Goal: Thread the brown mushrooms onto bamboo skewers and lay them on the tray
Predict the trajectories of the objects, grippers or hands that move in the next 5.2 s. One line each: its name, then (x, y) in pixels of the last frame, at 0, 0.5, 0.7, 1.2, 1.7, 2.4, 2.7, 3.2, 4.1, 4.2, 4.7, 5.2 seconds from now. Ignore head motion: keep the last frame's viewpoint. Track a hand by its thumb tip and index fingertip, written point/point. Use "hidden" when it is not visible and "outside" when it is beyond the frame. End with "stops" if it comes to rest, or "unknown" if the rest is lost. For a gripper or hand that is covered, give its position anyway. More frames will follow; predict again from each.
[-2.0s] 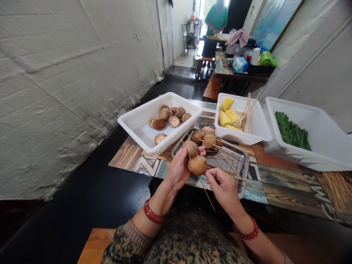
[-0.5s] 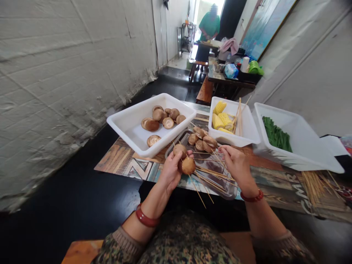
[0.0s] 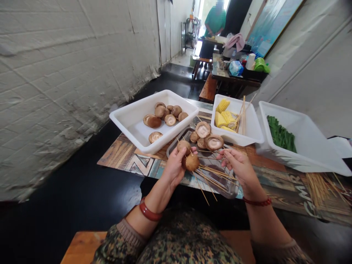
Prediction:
double skewer with two brown mushrooms: (190, 158) (191, 158) (191, 158) (192, 157) (190, 155) (192, 151) (192, 150) (191, 151) (181, 156) (180, 156) (186, 158) (189, 155)
double skewer with two brown mushrooms: (210, 138) (205, 142) (204, 143) (206, 144) (212, 137) (209, 133) (208, 134) (210, 133) (198, 152) (198, 152) (196, 157) (196, 157)
left hand: (189, 147)/(188, 145) (190, 146)/(189, 145) (191, 146)/(190, 144) (191, 146)/(191, 143) (188, 144)/(190, 143) (198, 148)/(193, 142) (197, 147)/(192, 142) (197, 148)/(191, 142) (183, 148)/(179, 146) (183, 148)/(179, 146) (188, 149)/(185, 148) (193, 148)/(188, 146)
right hand: (224, 150)/(219, 155) (222, 158)/(217, 157) (221, 161)/(214, 158) (223, 160)/(217, 158) (228, 154)/(221, 149) (222, 147)/(216, 143) (221, 148)/(217, 147) (220, 151)/(218, 150) (211, 174)/(207, 168) (213, 172)/(209, 166) (213, 153)/(213, 150) (222, 144)/(218, 147)

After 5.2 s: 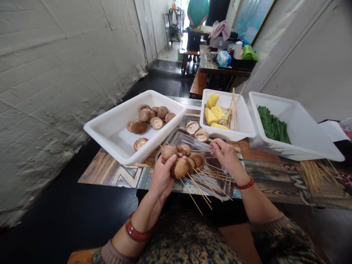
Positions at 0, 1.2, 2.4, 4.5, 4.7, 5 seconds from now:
double skewer with two brown mushrooms: (177, 163) (181, 165) (174, 162) (192, 136) (193, 137) (195, 141)
double skewer with two pale brown mushrooms: (198, 132) (184, 153) (193, 140) (208, 128) (202, 131) (204, 130)
left hand: (179, 155)/(175, 152) (177, 152)/(179, 145) (167, 156)/(175, 149) (188, 132)/(185, 131) (190, 131)/(188, 130) (192, 127)/(191, 129)
right hand: (213, 144)/(209, 147) (201, 174)/(197, 170) (209, 150)/(206, 147) (219, 145)/(219, 144) (215, 146)/(215, 146) (214, 144)/(215, 144)

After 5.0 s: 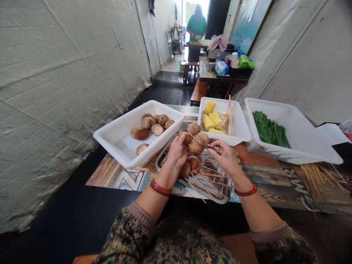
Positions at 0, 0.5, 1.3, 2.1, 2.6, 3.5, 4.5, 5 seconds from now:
double skewer with two brown mushrooms: (185, 169) (185, 169) (185, 169) (185, 169) (185, 169) (180, 167) (188, 150) (188, 150)
double skewer with two pale brown mushrooms: (199, 135) (200, 135) (198, 134) (196, 136) (193, 141) (191, 143) hidden hidden
left hand: (188, 133)/(187, 134) (190, 135)/(187, 136) (178, 137)/(177, 136) (167, 152)/(167, 149) (173, 165)/(174, 163) (183, 180)/(182, 177) unknown
right hand: (209, 148)/(210, 148) (208, 149)/(209, 151) (207, 148)/(208, 150) (205, 152)/(205, 150) (206, 152)/(202, 151) (197, 182)/(195, 171) (206, 167)/(205, 163) (204, 168)/(201, 165)

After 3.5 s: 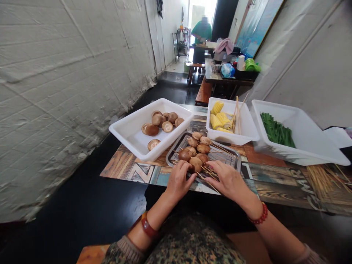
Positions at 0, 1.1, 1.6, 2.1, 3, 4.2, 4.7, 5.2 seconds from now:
double skewer with two brown mushrooms: (192, 161) (201, 145) stops
double skewer with two flat brown mushrooms: (198, 156) (198, 156) (201, 157) (194, 164) (191, 161) stops
large brown mushroom: (153, 145) (153, 145) (153, 145) (153, 145) hidden (164, 166) (170, 165) (177, 163)
single bamboo skewer: hidden hidden hidden hidden hidden (202, 175) (209, 169) (220, 180)
right hand: (207, 176)/(205, 165) (217, 161)/(215, 158) (215, 163)/(211, 160) (209, 171)/(205, 168) (213, 181)/(209, 183) (208, 175)/(208, 179) (212, 168)/(211, 171) (223, 185)/(215, 179)

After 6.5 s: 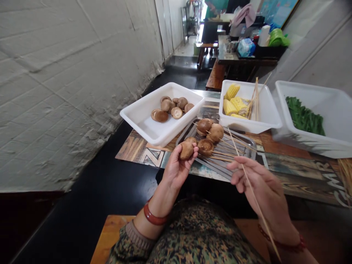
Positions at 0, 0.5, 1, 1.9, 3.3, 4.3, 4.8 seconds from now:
large brown mushroom: (186, 150) (187, 151) (184, 150) (185, 151) (187, 163) (188, 172) (189, 179)
single bamboo skewer: (250, 187) (234, 182) (214, 189) (215, 193) (209, 187) (212, 188) (214, 192)
left hand: (183, 144)/(190, 141) (183, 145)/(188, 142) (180, 144)/(186, 141) (183, 146)/(185, 142) (181, 156)/(187, 150) (187, 169)/(192, 159) (192, 178)/(198, 168)
right hand: (242, 169)/(234, 161) (231, 176)/(219, 173) (217, 192)/(204, 177) (218, 197)/(204, 184) (210, 188)/(202, 189) (211, 187)/(203, 190) (214, 191)/(206, 194)

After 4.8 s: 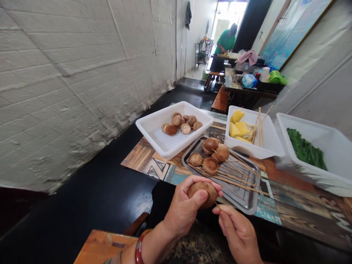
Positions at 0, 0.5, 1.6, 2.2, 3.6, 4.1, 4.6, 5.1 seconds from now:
large brown mushroom: (202, 194) (203, 196) (203, 190) (204, 188) (206, 168) (209, 164) (209, 166) (216, 169)
single bamboo skewer: (222, 213) (221, 216) (221, 213) (221, 211) (219, 191) (223, 187) (224, 190) (230, 198)
brown mushroom with pale underside: (185, 128) (185, 128) (185, 128) (185, 128) (185, 128) (185, 128) (186, 130) (189, 138)
left hand: (207, 193)/(211, 185) (210, 195)/(212, 187) (210, 188)/(209, 179) (212, 184)/(211, 178) (187, 127)/(185, 129) unknown
right hand: (222, 213)/(212, 215) (221, 214)/(211, 217) (216, 208)/(209, 212) (217, 204)/(210, 213) (215, 178)/(208, 190) (218, 171)/(212, 184) (219, 174)/(212, 186) (226, 179)/(219, 191)

